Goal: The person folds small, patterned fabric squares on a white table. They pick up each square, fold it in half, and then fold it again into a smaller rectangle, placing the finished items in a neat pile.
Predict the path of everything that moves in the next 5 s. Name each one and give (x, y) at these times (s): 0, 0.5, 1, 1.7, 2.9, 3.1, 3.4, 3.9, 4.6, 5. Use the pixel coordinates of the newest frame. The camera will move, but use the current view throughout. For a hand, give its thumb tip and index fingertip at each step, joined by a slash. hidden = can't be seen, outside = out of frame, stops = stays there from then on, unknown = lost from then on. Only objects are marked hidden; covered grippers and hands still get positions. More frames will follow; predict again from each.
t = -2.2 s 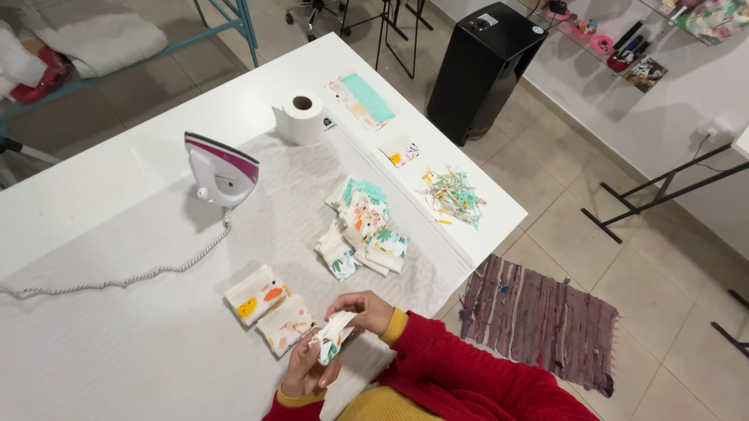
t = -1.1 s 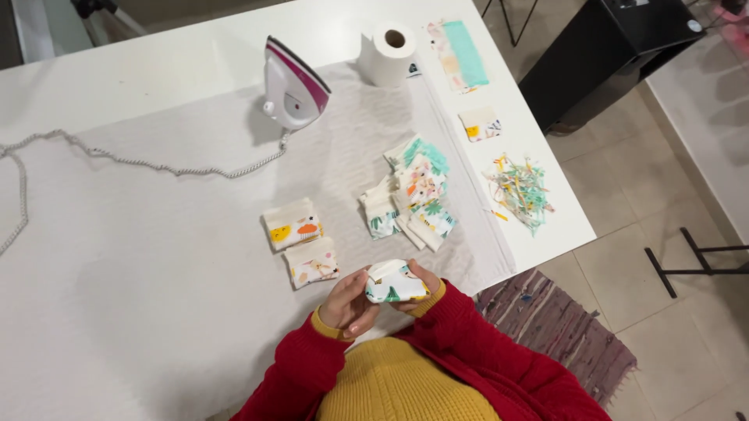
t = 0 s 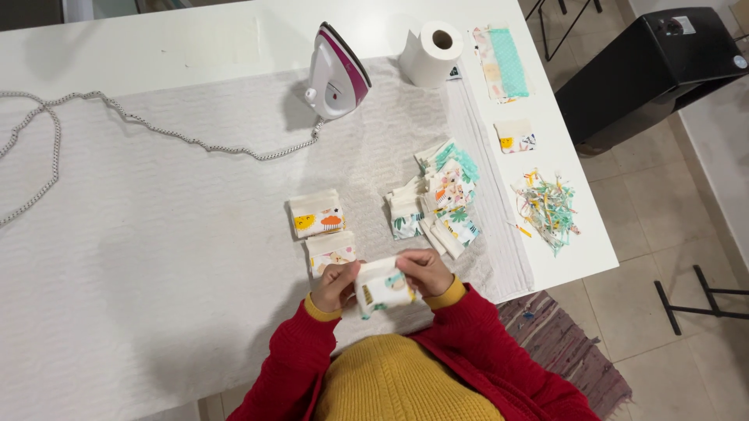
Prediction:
cream fabric pouch with teal animal and leaf print: (385, 287) (376, 314) (374, 270) (368, 261) (372, 262) (370, 263) (355, 245) (370, 265) (318, 272) (284, 273)
left hand: (354, 266)/(372, 280) (356, 277)/(361, 295) (358, 270)/(365, 268) (354, 263)/(361, 252) (342, 256)/(349, 250) (351, 250)/(353, 258) (358, 256)/(357, 248) (351, 253)/(353, 260) (293, 264)/(297, 271) (256, 269)/(254, 271)
right hand: (400, 259)/(390, 261) (409, 296)/(406, 304) (398, 275)/(387, 276) (390, 260)/(385, 253) (393, 249)/(391, 238) (388, 252)/(384, 240) (403, 243)/(393, 247) (389, 250)/(375, 252) (381, 256)/(377, 255) (451, 245)/(462, 238)

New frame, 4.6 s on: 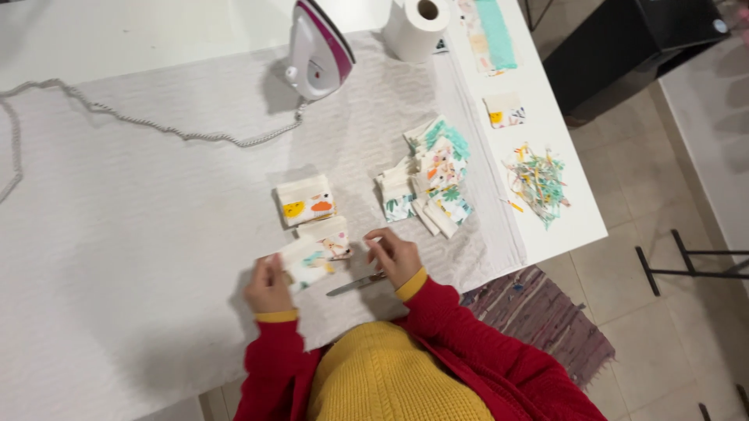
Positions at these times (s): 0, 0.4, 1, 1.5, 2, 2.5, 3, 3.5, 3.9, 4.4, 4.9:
cream fabric pouch with teal animal and leaf print: (304, 263) (268, 267) (256, 271) stops
cream fabric pouch with green leaf and leopard print: (447, 212) (455, 212) (379, 248) (358, 261) (359, 262) (384, 276) (375, 274) (378, 277) (380, 278) (377, 276) (373, 271)
left hand: (277, 258)/(282, 265) (239, 265)/(236, 267) (377, 262)/(377, 239) (359, 248)/(351, 265) (360, 246)/(350, 232) (386, 292)/(388, 280) (348, 262)/(359, 272) (348, 286)/(372, 284) (337, 265)/(361, 271) (346, 264)/(362, 274) (344, 257)/(355, 251)
right hand: (369, 243)/(364, 242) (440, 226)/(450, 218) (388, 265)/(388, 257) (366, 273)/(374, 272) (374, 279)/(374, 271) (388, 259)/(385, 245) (403, 266)/(385, 276) (383, 252)/(383, 269) (394, 259)/(397, 283) (394, 257)/(389, 284) (402, 252)/(389, 271)

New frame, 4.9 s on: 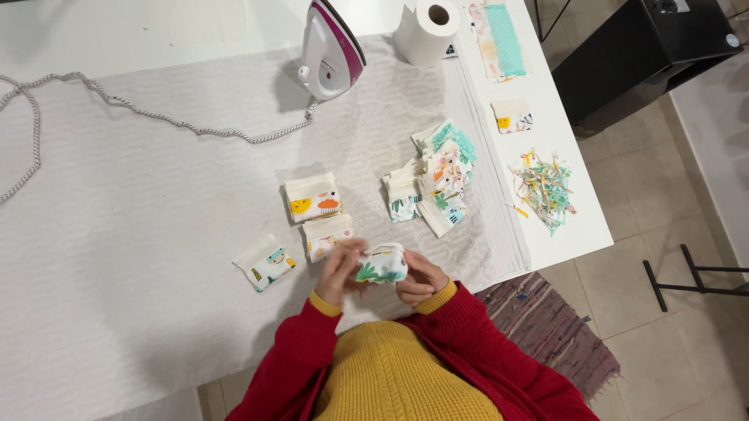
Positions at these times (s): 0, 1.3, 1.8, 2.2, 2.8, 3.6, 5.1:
cream fabric pouch with green leaf and leopard print: (382, 265) (370, 274) (370, 267) (376, 264) (377, 270) (374, 269) (266, 257)
left hand: (353, 252)/(364, 247) (353, 254)/(359, 254) (349, 249)/(354, 259) (358, 245)/(356, 254) (367, 251)/(363, 251) (347, 251)/(350, 265) (295, 257)/(280, 230)
right hand: (411, 252)/(396, 269) (387, 282)/(385, 274) (387, 256)/(375, 243) (381, 250)/(379, 254) (387, 249)/(397, 260) (390, 255)/(397, 256) (312, 256)/(308, 242)

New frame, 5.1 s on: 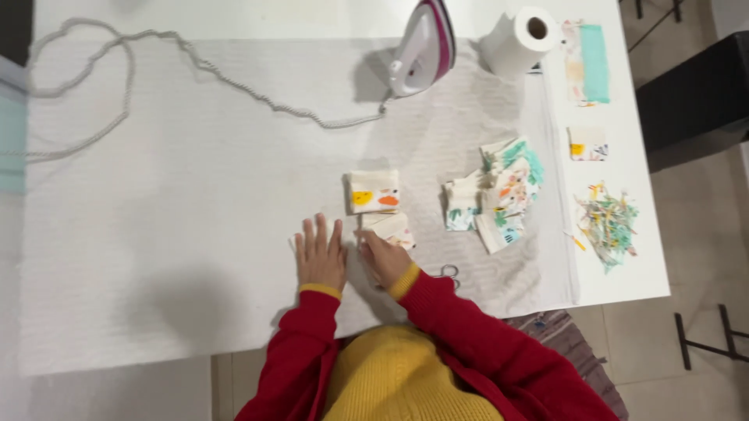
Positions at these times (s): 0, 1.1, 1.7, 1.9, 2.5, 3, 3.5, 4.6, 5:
cream fabric pouch with green leaf and leopard print: (321, 243) (335, 251) stops
cream fabric pouch with palm tree and blue zebra print: (500, 232) (452, 248) (437, 260) (432, 264) (433, 279) (420, 275) (430, 274) (444, 279) (444, 284)
left hand: (345, 248)/(336, 220) (458, 262)/(448, 217) (433, 253)/(425, 259) (438, 255)/(424, 265) (430, 280)/(443, 267) (414, 261)/(428, 273) (416, 254)/(438, 275) (435, 265)/(444, 281) (436, 260)/(449, 270)
right hand: (365, 251)/(363, 237) (467, 274)/(472, 269) (445, 288)/(451, 281) (441, 282)/(452, 271) (445, 269)/(459, 256) (441, 274)/(435, 262) (464, 271)/(455, 283) (471, 262)/(462, 280) (465, 268)/(443, 268)

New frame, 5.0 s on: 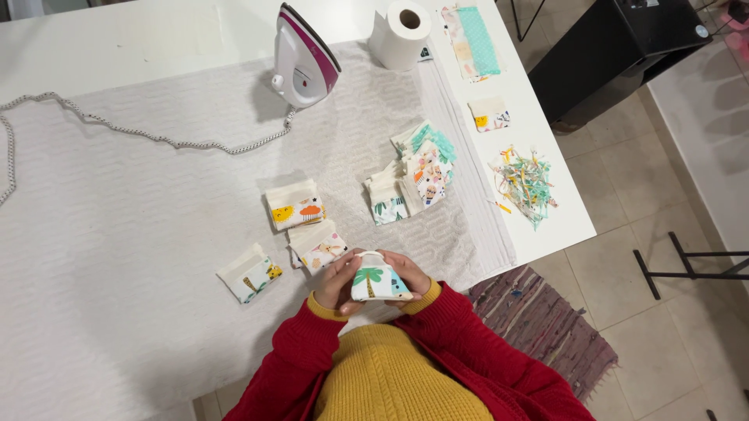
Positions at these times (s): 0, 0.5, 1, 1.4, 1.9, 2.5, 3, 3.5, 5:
cream fabric pouch with palm tree and blue zebra print: (379, 278) (369, 291) (364, 260) (358, 255) (358, 267) (357, 272) (355, 277) (361, 277) (295, 276)
left hand: (354, 257)/(370, 264) (348, 270)/(360, 279) (354, 269)/(361, 259) (345, 265)/(343, 244) (372, 277)/(350, 239) (345, 266)/(348, 253) (339, 259)/(342, 254) (342, 254)/(341, 265) (265, 265)/(267, 278)
right hand: (391, 258)/(370, 264) (390, 271)/(388, 278) (377, 267)/(371, 257) (387, 260)/(382, 256) (378, 258)/(378, 254) (379, 260)/(378, 254) (372, 265)/(376, 267) (370, 258)/(380, 250) (302, 267)/(310, 270)

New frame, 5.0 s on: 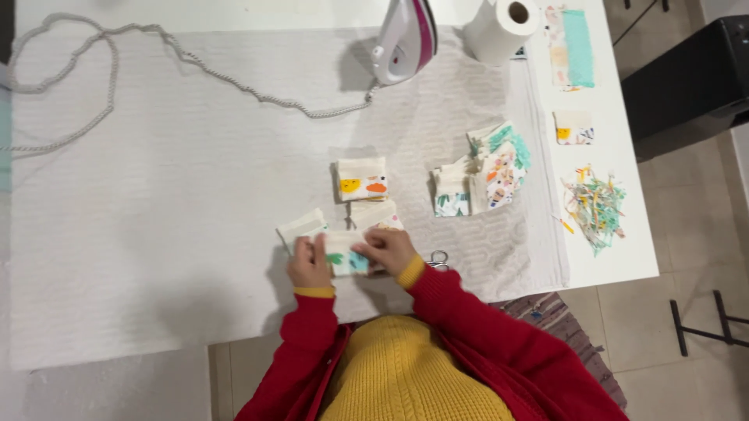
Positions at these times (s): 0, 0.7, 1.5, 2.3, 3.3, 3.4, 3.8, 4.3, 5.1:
cream fabric pouch with palm tree and blue zebra print: (348, 254) (312, 230) (306, 239) stops
cream fabric pouch with yellow leopard and foliage print: (452, 194) (452, 194) (449, 190) (469, 252) (449, 242) (453, 244) (465, 244) (439, 240) (418, 248)
left hand: (323, 235)/(321, 249) (323, 242)/(316, 206) (357, 262)/(362, 246) (444, 250)/(453, 241) (461, 244)/(445, 239) (467, 246)/(451, 239) (461, 259)/(458, 254) (430, 258)/(429, 255) (417, 238)/(408, 239)
right hand: (356, 247)/(362, 251) (335, 227)/(332, 218) (452, 210)/(453, 206) (492, 246)/(488, 244) (483, 261)/(487, 257) (471, 270)/(480, 256) (469, 267)/(471, 255) (460, 250)/(461, 243) (424, 263)/(428, 253)

